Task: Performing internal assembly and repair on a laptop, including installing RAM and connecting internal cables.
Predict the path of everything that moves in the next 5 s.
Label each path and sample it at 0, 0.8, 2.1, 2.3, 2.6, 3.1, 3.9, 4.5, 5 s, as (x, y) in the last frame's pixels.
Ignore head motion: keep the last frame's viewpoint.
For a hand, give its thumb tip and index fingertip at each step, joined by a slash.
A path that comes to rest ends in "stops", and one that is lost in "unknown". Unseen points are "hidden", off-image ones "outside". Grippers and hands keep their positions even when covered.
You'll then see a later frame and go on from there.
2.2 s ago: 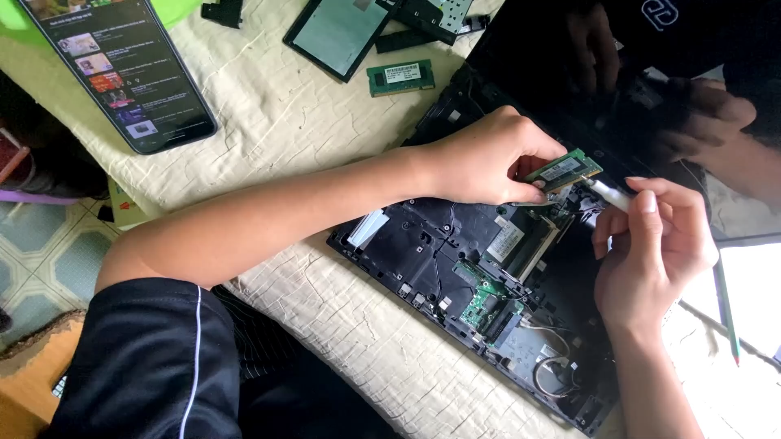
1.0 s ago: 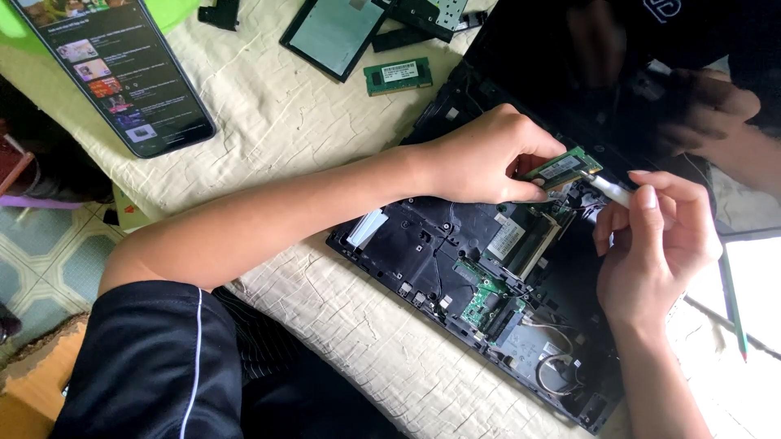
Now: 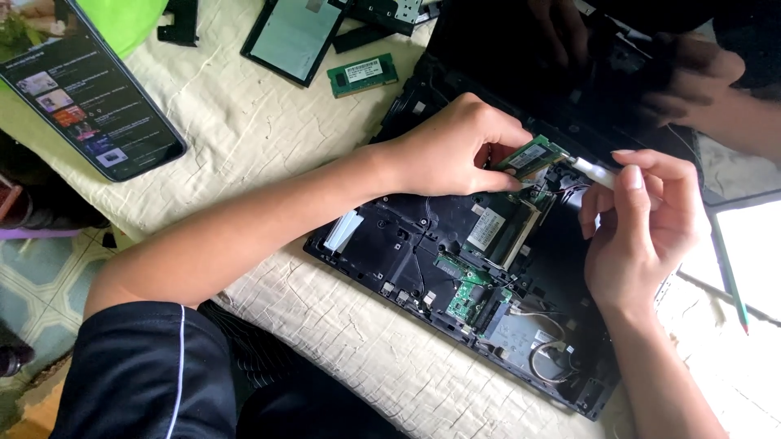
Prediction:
green RAM stick with oval sticker: (530, 159) (548, 126) (518, 129) (519, 129) (520, 130) (514, 144) (517, 142) (552, 140) (557, 134)
left hand: (527, 189)/(491, 171) (537, 141)/(568, 126) (535, 141)/(527, 160) (537, 142)/(531, 159) (537, 141)/(534, 154) (531, 158)/(508, 173) (537, 159)/(509, 155) (537, 170)/(525, 171) (539, 156)/(525, 164)
right hand: (632, 168)/(621, 166) (629, 164)/(618, 161) (611, 166)/(601, 164) (609, 165)/(599, 167) (609, 165)/(599, 167) (620, 163)/(612, 161) (623, 161)/(614, 161) (623, 162)/(612, 164) (615, 164)/(602, 166)

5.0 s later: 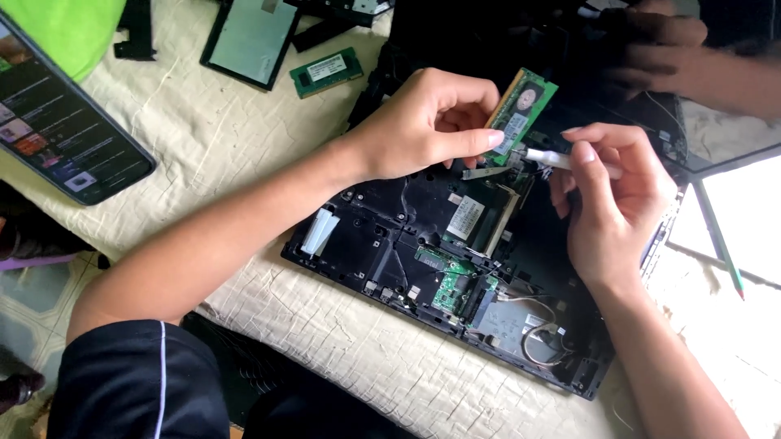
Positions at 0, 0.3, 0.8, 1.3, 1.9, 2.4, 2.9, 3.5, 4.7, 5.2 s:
green RAM stick with oval sticker: (519, 116) (511, 127) (505, 147) (499, 153) (503, 131) (490, 137) (496, 133) (488, 128) (507, 115) (505, 121)
left hand: (503, 141)/(491, 149) (499, 156)/(499, 156) (495, 173)/(485, 174) (509, 156)/(469, 171) (509, 152)/(480, 148) (514, 160)/(513, 147) (509, 154)/(510, 158) (507, 134)/(495, 157) (497, 143)/(525, 120) (494, 154)/(532, 116)
right hand: (583, 141)/(572, 144) (586, 141)/(572, 141) (595, 139)/(580, 139) (598, 136)/(583, 133) (607, 135)/(583, 135) (587, 140)/(573, 138) (597, 138)/(576, 138) (594, 137)/(577, 138) (589, 135)/(575, 137) (574, 140)/(563, 137)

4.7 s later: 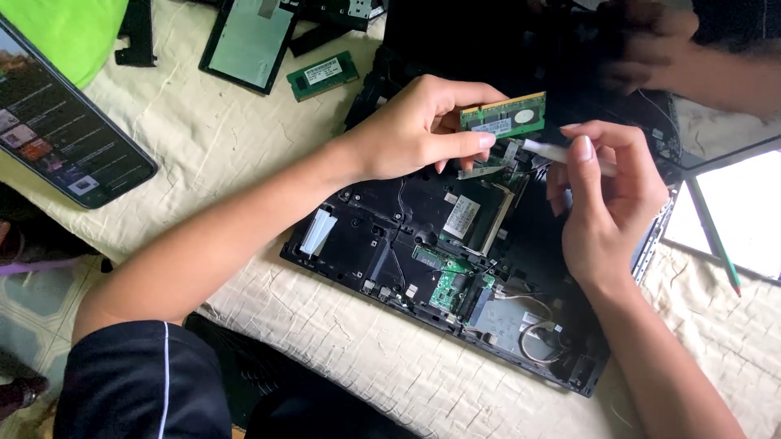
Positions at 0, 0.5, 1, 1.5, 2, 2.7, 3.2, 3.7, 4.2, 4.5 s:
green RAM stick with oval sticker: (503, 118) (501, 124) (503, 124) (506, 131) (506, 132) (504, 134) (506, 135) (507, 136) (493, 131) (487, 132)
white pen-shaped tool: (565, 155) (559, 156) (563, 151) (559, 152) (566, 149) (589, 142) (589, 147) (578, 150) (573, 151) (565, 155)
left hand: (494, 145)/(522, 123) (491, 156)/(527, 119) (489, 150)/(526, 121) (492, 152)/(525, 126) (491, 157)/(526, 130) (494, 157)/(520, 145) (495, 155)/(522, 142) (496, 162)/(528, 140) (498, 141)/(469, 161) (501, 140)/(476, 166)
right hand: (584, 137)/(570, 139) (569, 141)/(559, 139) (575, 139)/(565, 137) (568, 142)/(548, 137) (580, 137)/(561, 140) (607, 128)/(590, 128) (606, 135)/(592, 131) (590, 137)/(582, 131) (584, 137)/(578, 135) (575, 139)/(569, 138)

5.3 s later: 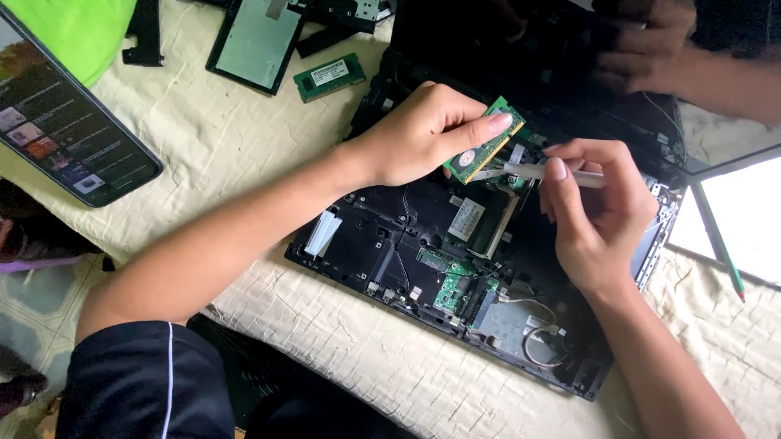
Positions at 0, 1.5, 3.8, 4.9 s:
green RAM stick with oval sticker: (484, 140) (472, 168) hidden (492, 107)
white pen-shaped tool: (555, 174) (568, 165) stops
left hand: (508, 122)/(445, 155) (505, 158)/(437, 160) (72, 45)/(65, 102) (527, 93)/(513, 119)
right hand: (557, 157)/(558, 158) (581, 150)/(580, 151) stops

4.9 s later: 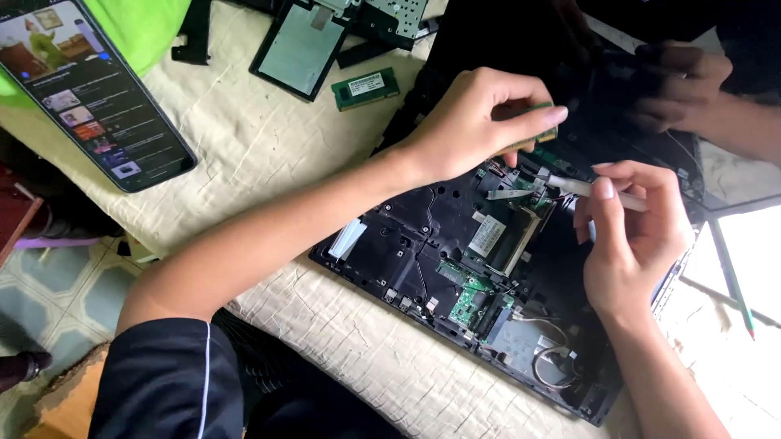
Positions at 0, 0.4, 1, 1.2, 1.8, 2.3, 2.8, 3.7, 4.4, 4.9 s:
green RAM stick with oval sticker: (527, 129) (522, 148) (520, 169) (519, 172) (515, 174) (501, 184) (502, 188) (503, 165) (499, 163) (497, 158)
white pen-shaped tool: (593, 191) (591, 190) (580, 195) (579, 196) (578, 197) (577, 196) (580, 196) (587, 186) (577, 186) (572, 184)
left hand: (565, 119)/(546, 141) (552, 162)/(544, 158) (549, 165)/(538, 159) (548, 169)/(537, 162) (543, 178)/(533, 173) (541, 171)/(528, 169) (542, 179)/(525, 173) (536, 138)/(526, 138) (532, 134)/(529, 145) (536, 150)/(525, 162)
right hand: (606, 177)/(606, 176) (605, 173)/(604, 175) (586, 180)/(586, 176) (584, 180)/(585, 177) (580, 182)/(583, 177) (582, 180)/(585, 178) (593, 178)/(586, 178) (603, 173)/(595, 176) (575, 186)/(577, 168) (566, 185)/(569, 167)

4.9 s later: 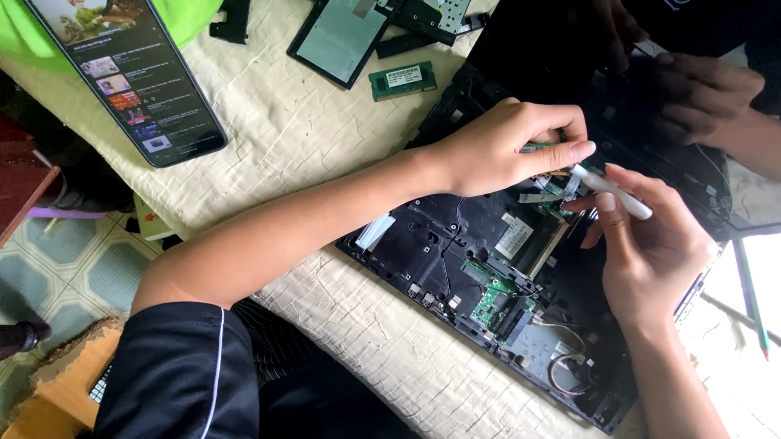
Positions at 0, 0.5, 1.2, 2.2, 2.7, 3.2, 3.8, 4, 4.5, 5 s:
green RAM stick with oval sticker: (545, 160) (551, 147) (545, 149) (548, 156) (543, 158) (547, 142) (546, 145) (543, 151) (535, 156) (551, 146)
white pen-shaped tool: (613, 191) (586, 186) (578, 189) (580, 189) (592, 194) stops
left hand: (590, 154)/(572, 166) (590, 136)/(581, 149) (571, 129)/(591, 143) (569, 144)/(583, 157) (568, 179)/(579, 160) (567, 163)/(588, 133) (554, 171)/(585, 137) (553, 178)/(577, 146) (552, 180)/(571, 156) (570, 172)/(587, 143)
right hand: (607, 192)/(610, 175) (574, 200)/(586, 176) (568, 203)/(580, 177) (572, 201)/(585, 185) (581, 199)/(592, 188) stops

